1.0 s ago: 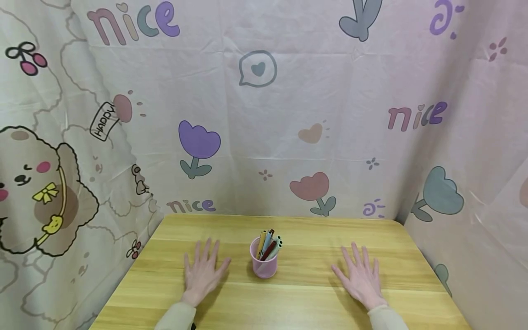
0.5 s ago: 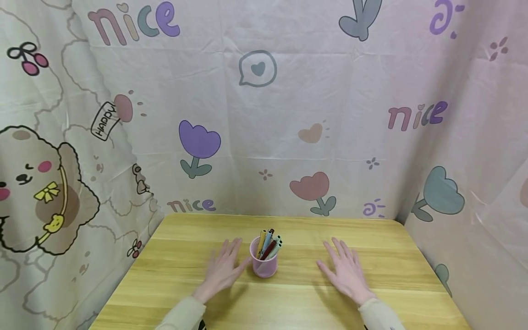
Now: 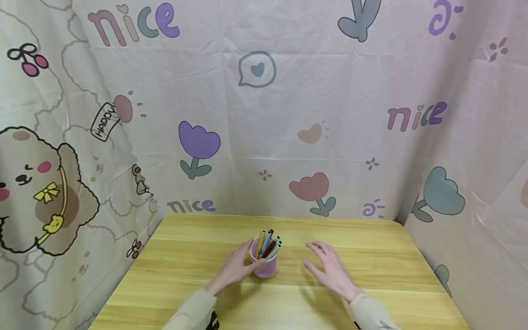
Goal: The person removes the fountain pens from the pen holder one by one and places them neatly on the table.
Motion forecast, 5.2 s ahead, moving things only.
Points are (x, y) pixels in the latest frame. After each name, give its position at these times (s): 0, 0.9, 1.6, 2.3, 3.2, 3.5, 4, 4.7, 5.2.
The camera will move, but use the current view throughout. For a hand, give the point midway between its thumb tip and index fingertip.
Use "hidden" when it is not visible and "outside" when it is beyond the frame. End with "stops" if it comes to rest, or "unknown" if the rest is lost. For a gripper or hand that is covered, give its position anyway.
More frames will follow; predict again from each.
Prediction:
pale mint fountain pen: (274, 252) (274, 252) (274, 258) (274, 259) (276, 258) (277, 257) (280, 254) (289, 254) (296, 254)
right hand: (302, 255) (277, 253) (273, 258) (271, 259) (278, 256) (281, 255) (288, 251) (301, 246) (311, 246)

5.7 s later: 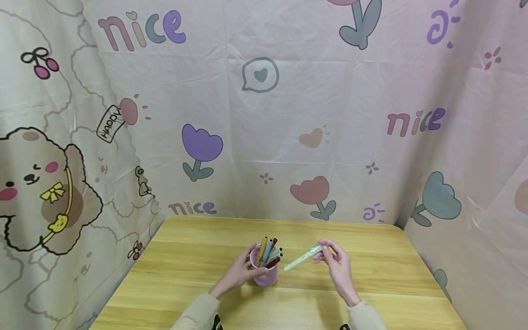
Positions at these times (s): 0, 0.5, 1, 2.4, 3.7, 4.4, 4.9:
pale mint fountain pen: (304, 258) (308, 261) (313, 269) (316, 278) (306, 278) stops
right hand: (316, 247) (313, 253) (315, 258) (314, 266) (301, 273) stops

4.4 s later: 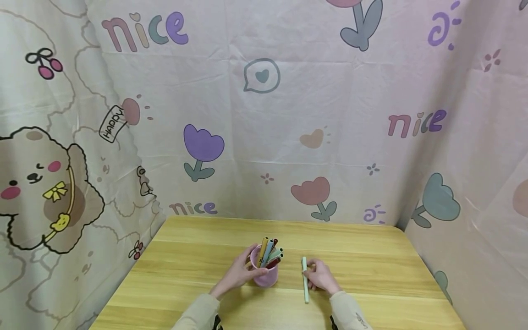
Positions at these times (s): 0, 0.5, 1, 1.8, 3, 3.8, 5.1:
pale mint fountain pen: (305, 280) (306, 280) (307, 280) (308, 279) (310, 290) stops
right hand: (300, 273) (301, 273) (301, 273) (302, 274) (280, 267) (270, 264) (270, 262)

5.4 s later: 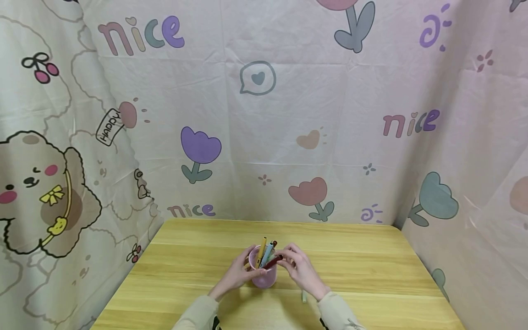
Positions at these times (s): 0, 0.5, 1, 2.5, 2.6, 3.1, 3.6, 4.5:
dark red fountain pen: (272, 262) (276, 260) (281, 255) (316, 248) (317, 249) (320, 255) (321, 258) (323, 277)
right hand: (271, 262) (279, 257) (288, 252) (328, 236) (329, 236) (324, 238) (318, 244) (316, 264)

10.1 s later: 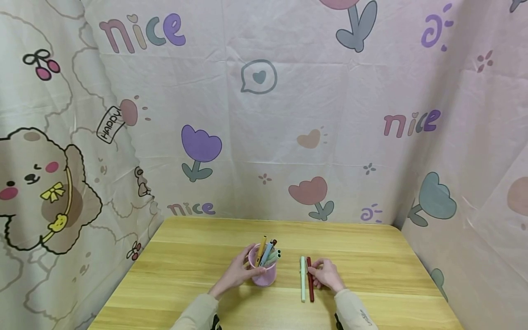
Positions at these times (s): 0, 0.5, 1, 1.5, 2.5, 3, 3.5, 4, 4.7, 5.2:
dark red fountain pen: (310, 280) (309, 279) (312, 294) stops
right hand: (306, 273) (307, 269) (306, 265) (298, 263) (279, 261) (274, 261) (272, 260) (271, 262) (271, 261) (275, 259)

